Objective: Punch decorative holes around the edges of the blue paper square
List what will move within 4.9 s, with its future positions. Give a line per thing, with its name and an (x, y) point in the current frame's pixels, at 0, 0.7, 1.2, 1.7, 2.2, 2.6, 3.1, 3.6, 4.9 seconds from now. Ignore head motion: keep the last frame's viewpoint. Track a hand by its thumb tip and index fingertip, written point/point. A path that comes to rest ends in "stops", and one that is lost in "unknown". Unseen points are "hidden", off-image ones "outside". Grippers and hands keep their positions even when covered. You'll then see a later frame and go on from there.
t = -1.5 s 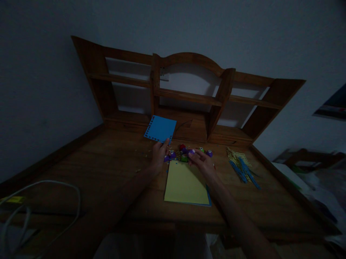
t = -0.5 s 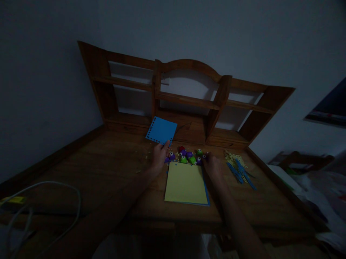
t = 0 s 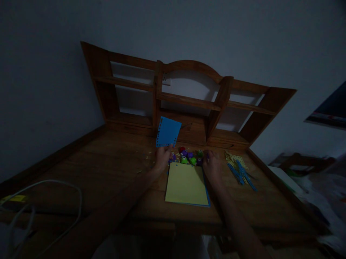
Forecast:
blue paper square: (168, 132) (164, 128) (164, 126) (157, 124) (167, 127) (162, 124) (170, 131) (177, 134) (183, 141)
purple craft punch: (173, 158) (173, 158) (173, 158) (173, 158) (178, 153) (182, 148) (189, 152) (186, 150) (187, 152)
red craft punch: hidden (201, 162) (201, 161) (211, 169) stops
left hand: (174, 144)/(173, 149) (167, 137)/(168, 143) (163, 137)/(164, 143) (160, 135)/(160, 140) (164, 136)/(163, 144) (164, 135)/(162, 144) (174, 143)/(171, 151) (177, 148)/(172, 154) (181, 154)/(178, 157)
right hand: (207, 157)/(204, 154) (199, 158)/(195, 154) (197, 158)/(194, 155) (182, 160)/(179, 154) (169, 164)/(166, 156) (180, 152)/(183, 148) (187, 154)/(187, 146) (186, 154)/(186, 147) (187, 153)/(187, 155)

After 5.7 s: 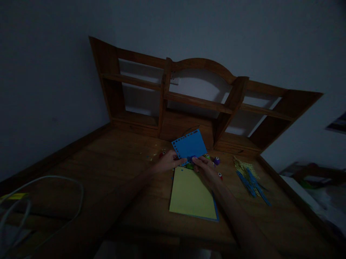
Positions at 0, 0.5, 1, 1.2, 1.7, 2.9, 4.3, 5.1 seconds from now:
blue paper square: (189, 146) (190, 148) (189, 147) (187, 144) (186, 138) (191, 146) (191, 145) (178, 133)
left hand: (187, 161)/(184, 162) (188, 161)/(187, 160) (188, 160)/(184, 162) (186, 156)/(182, 160) (184, 151)/(180, 157) (185, 157)/(181, 161) (188, 159)/(184, 162) (178, 146)/(174, 153)
right hand: (193, 160)/(196, 163) (194, 161)/(197, 164) (192, 160)/(194, 163) (190, 161)/(190, 159) (190, 162)/(189, 158) (193, 159)/(195, 162) (195, 159)/(199, 165) (192, 160)/(188, 159)

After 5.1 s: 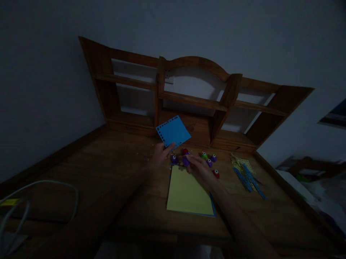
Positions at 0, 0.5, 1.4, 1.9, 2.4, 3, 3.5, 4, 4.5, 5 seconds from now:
blue paper square: (174, 132) (159, 130) (159, 130) (161, 131) (168, 129) (160, 128) (166, 135) (166, 138) (171, 139) (172, 140)
left hand: (174, 145)/(171, 152) (163, 138)/(163, 139) (163, 138)/(162, 140) (164, 138)/(164, 141) (169, 142)/(169, 146) (163, 139)/(164, 143) (165, 141)/(166, 145) (163, 141)/(165, 147) (167, 142)/(168, 149) (168, 142)/(169, 147)
right hand: (188, 158)/(184, 158) (193, 154)/(188, 155) (188, 158)/(187, 159) (184, 162)/(183, 160) (184, 163)/(186, 156) (182, 166)/(184, 159) (181, 169)/(180, 163) (183, 168)/(180, 163) stops

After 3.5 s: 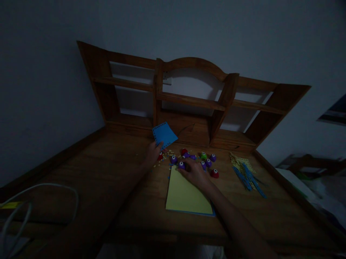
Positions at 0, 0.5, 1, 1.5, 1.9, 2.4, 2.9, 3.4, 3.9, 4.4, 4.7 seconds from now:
blue paper square: (164, 135) (165, 138) (170, 140) (171, 140) (171, 140) (181, 137) (172, 133) (179, 136) (182, 138) stops
red craft punch: (160, 157) (159, 158) (162, 160) (163, 160) (162, 161) (181, 159) (190, 154) (190, 154) (188, 156) stops
left hand: (164, 141)/(165, 146) (162, 141)/(164, 147) (166, 142)/(167, 150) (167, 143)/(168, 148) (167, 142)/(167, 149) (176, 142)/(180, 144) (175, 143)/(174, 145) (177, 149)/(177, 150) (179, 151)/(178, 152) stops
right hand: (179, 169)/(179, 163) (182, 168)/(179, 163) (182, 166)/(179, 162) (182, 166)/(179, 162) (185, 161)/(183, 157) (184, 158)/(181, 155) (191, 154)/(186, 151) (188, 157)/(188, 151) (184, 161)/(184, 156) stops

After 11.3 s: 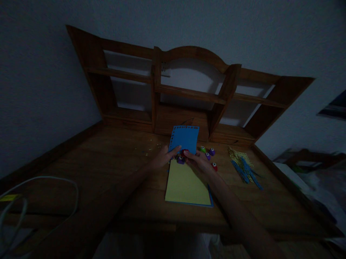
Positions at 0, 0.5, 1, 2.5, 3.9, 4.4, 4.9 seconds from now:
blue paper square: (184, 140) (183, 140) (184, 140) (182, 137) (175, 143) (178, 153) (183, 152)
red craft punch: (185, 153) (186, 153) (185, 155) (187, 149) (194, 148) (194, 144) (194, 145)
left hand: (179, 148)/(179, 153) (182, 150)/(179, 155) (182, 151)/(180, 155) (180, 147)/(179, 151) (176, 143)/(172, 147) unknown
right hand: (186, 154)/(185, 154) (186, 153)/(186, 154) (187, 151)/(188, 155) (187, 153)/(189, 148) (190, 151)/(194, 141) (194, 154)/(194, 146) (191, 155)/(195, 147)

